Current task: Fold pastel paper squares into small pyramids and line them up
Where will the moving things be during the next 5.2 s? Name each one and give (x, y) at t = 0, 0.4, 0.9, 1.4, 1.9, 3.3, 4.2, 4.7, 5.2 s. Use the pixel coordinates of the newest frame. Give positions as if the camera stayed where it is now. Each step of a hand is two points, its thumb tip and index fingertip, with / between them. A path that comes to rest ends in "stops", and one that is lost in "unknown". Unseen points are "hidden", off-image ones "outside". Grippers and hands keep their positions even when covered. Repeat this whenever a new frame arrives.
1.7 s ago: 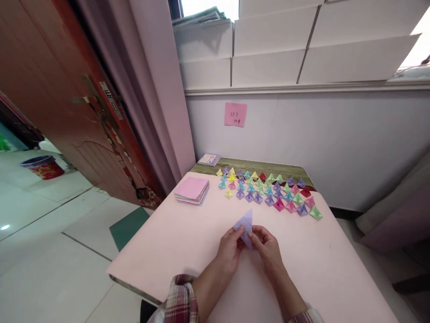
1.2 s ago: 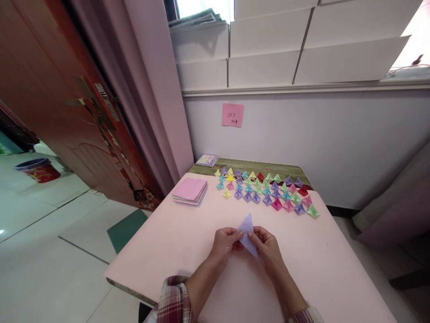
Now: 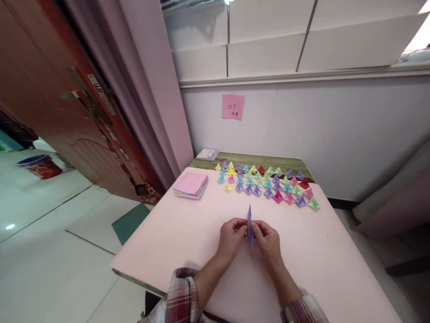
lavender origami paper: (250, 227) (248, 228) (247, 228) (249, 222) (247, 228) (243, 226) (238, 233) stops
left hand: (249, 226)/(250, 223) (248, 226)/(249, 224) (249, 225)/(249, 225) (243, 228)/(250, 222) (244, 225)/(243, 225) (240, 228)/(242, 220) (232, 230)/(232, 231) (231, 227)/(229, 229) (236, 232)/(242, 232)
right hand: (252, 224)/(248, 224) (250, 225)/(248, 226) (251, 225)/(249, 227) (250, 226)/(249, 223) (253, 227)/(252, 226) (251, 232)/(247, 221) (246, 232)/(247, 234) (244, 226)/(249, 231) (245, 227)/(249, 227)

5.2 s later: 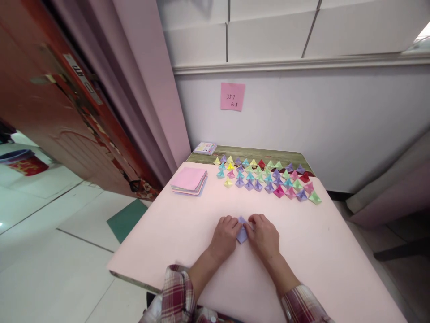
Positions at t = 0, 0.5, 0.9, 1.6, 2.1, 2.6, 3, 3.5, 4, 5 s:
lavender origami paper: (242, 231) (241, 229) (242, 227) (243, 223) (237, 227) (234, 231) (237, 228) (236, 226) (237, 226) (232, 227)
left hand: (239, 228)/(244, 228) (238, 229)/(243, 227) (237, 231)/(243, 230) (250, 234)/(248, 224) (237, 221)/(234, 218) (223, 226)/(232, 224) (229, 230)/(230, 231) (231, 226)/(229, 225) (234, 234)/(240, 234) (231, 245)/(239, 238)
right hand: (248, 223)/(251, 223) (246, 225)/(251, 227) (244, 230)/(247, 226) (253, 217)/(248, 215) (243, 240)/(243, 227) (242, 239)/(240, 235) (246, 235)/(245, 236) (245, 230)/(248, 231) (245, 230)/(240, 224) (240, 229)/(239, 222)

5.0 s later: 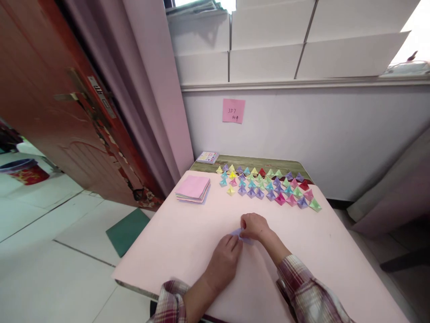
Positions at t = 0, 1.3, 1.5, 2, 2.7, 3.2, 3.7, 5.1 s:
lavender origami paper: (237, 233) (237, 233) (236, 233) (237, 232) (255, 220) (257, 220) (256, 225) (253, 226)
left hand: (237, 251)/(245, 244) (237, 251)/(246, 245) (236, 251)/(245, 243) (236, 252)/(244, 244) (254, 227)/(251, 225) (256, 222)/(253, 222) (256, 223)/(256, 224) (252, 225)/(251, 223)
right hand: (244, 236)/(244, 229) (244, 236)/(241, 228) (244, 235)/(241, 231) (240, 236)/(241, 225) (259, 221)/(258, 219) (261, 221)/(260, 219) (258, 224)/(257, 222) unknown

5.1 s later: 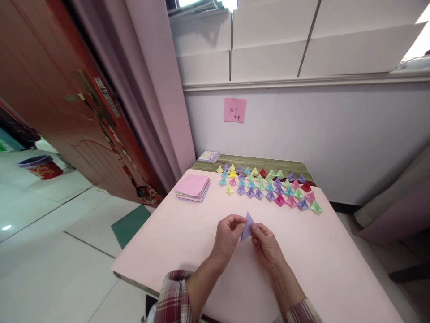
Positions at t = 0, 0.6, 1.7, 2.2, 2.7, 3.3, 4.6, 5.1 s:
lavender origami paper: (248, 227) (248, 228) (243, 234) (244, 234) (244, 236) (246, 229) (244, 227) (242, 226)
left hand: (246, 225)/(246, 223) (248, 227)/(246, 227) (241, 231)/(240, 238) (241, 233)/(240, 239) (240, 233)/(239, 237) (240, 228)/(239, 233) (244, 229)/(244, 233) (241, 226)/(243, 230)

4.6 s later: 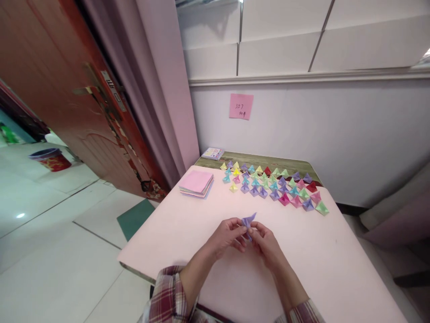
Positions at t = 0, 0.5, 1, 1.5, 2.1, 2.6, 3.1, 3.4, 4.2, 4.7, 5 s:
lavender origami paper: (248, 224) (246, 223) (244, 233) (242, 238) (245, 235) (244, 236) (246, 234) (247, 229) (245, 227) stops
left hand: (248, 226)/(248, 230) (245, 224)/(247, 228) (248, 235)/(247, 235) (245, 254)/(245, 240) (247, 246)/(245, 242) (249, 241)/(243, 237) (246, 234)/(243, 235) (247, 232)/(242, 223) (251, 229)/(247, 232) (248, 228)/(249, 227) (245, 224)/(246, 228)
right hand: (249, 229)/(248, 228) (244, 233)/(247, 229) (254, 227)/(248, 224) (243, 237)/(246, 235) (247, 239)/(250, 241) (248, 235)/(250, 245) (249, 234)/(250, 239) (249, 232)/(248, 225) (252, 228)/(251, 221) (253, 233)/(246, 229) (251, 233)/(247, 230)

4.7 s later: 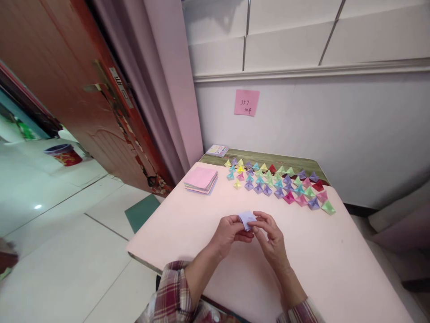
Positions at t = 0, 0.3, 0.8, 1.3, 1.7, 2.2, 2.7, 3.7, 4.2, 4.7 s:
lavender origami paper: (247, 219) (246, 221) (249, 221) (246, 223) (245, 228) (245, 222) (246, 221) stops
left hand: (251, 223)/(252, 223) (248, 219)/(249, 224) (253, 226)/(253, 226) (252, 225)/(245, 220) (248, 221)/(246, 225) (252, 226)/(244, 231) (250, 227)/(249, 228) stops

